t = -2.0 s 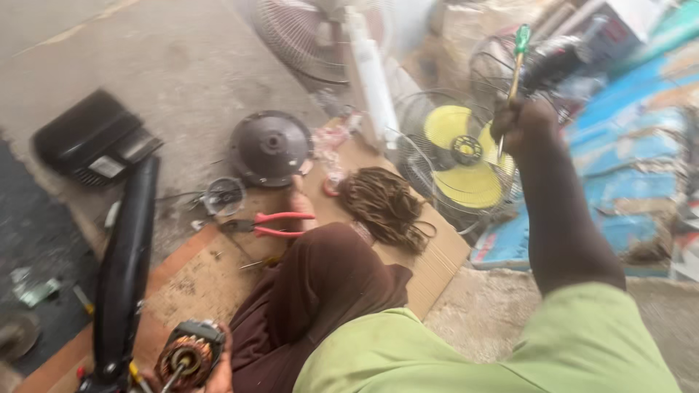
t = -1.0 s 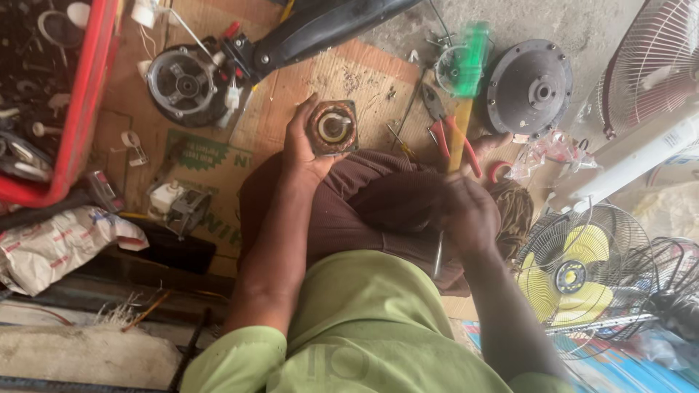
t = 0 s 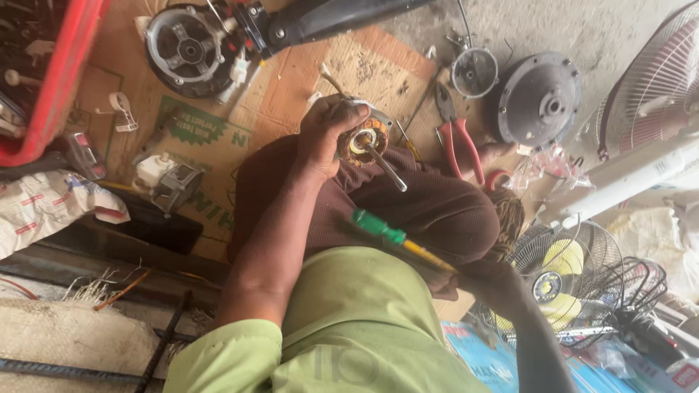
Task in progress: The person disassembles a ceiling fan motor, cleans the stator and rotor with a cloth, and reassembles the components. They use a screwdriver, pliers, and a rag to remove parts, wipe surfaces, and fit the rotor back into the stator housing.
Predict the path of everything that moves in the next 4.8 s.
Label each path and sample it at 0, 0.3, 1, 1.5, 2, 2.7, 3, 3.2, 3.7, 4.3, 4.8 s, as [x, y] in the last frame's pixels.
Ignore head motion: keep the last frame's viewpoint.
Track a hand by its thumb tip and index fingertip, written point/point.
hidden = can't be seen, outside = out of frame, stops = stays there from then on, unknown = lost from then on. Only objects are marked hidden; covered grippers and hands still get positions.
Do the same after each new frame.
fan motor with copper windings and shaft: [363, 135] [360, 135] [354, 129] [356, 129] [349, 119] [334, 125] [326, 123] [326, 124] [327, 123] [332, 122] [336, 123]
left hand: [356, 111]/[355, 103] [359, 113]/[353, 98] [347, 99]/[349, 97] [341, 85]/[368, 106] [324, 80]/[361, 99] [314, 83]/[339, 96] [308, 78]/[331, 91] [307, 77]/[331, 92] [312, 75]/[332, 92] [320, 75]/[336, 90] [327, 78]/[339, 93]
right hand: [459, 279]/[458, 269] [463, 229]/[462, 213] [368, 132]/[376, 126] [368, 125]/[356, 96] [349, 97]/[355, 79] [337, 111]/[336, 91] [331, 111]/[331, 86] [328, 105]/[339, 94] [326, 106]/[346, 95] [336, 115]/[347, 94] [342, 124]/[349, 104]

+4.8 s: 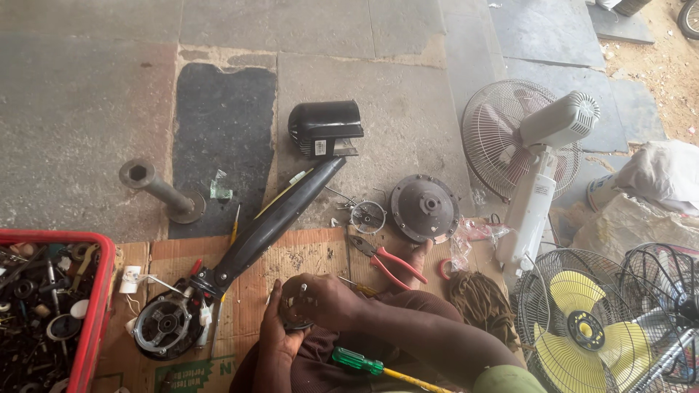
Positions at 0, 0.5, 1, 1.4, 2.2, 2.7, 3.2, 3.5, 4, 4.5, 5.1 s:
fan motor with copper windings and shaft: [296, 309] [310, 297] [312, 299] [300, 311] [277, 366] [284, 361] [285, 361] [287, 356] [292, 342] [297, 334] [284, 327]
left hand: [275, 282]/[293, 283] [288, 278]/[298, 277] [291, 284]/[298, 282] [277, 296]/[282, 289] [261, 352]/[247, 346] [275, 348]/[256, 338] [272, 345]/[255, 336] [277, 340]/[258, 329] [305, 339]/[270, 316] [330, 333]/[291, 308] [315, 324]/[281, 302]
right hand: [296, 309]/[294, 292] [345, 322]/[329, 291] [331, 286]/[347, 289] [356, 310]/[339, 281] [311, 359]/[295, 359] [316, 358]/[288, 356] [316, 358]/[282, 351] [320, 357]/[282, 344] [330, 354]/[287, 332] [324, 349]/[294, 332] [317, 336]/[304, 358]

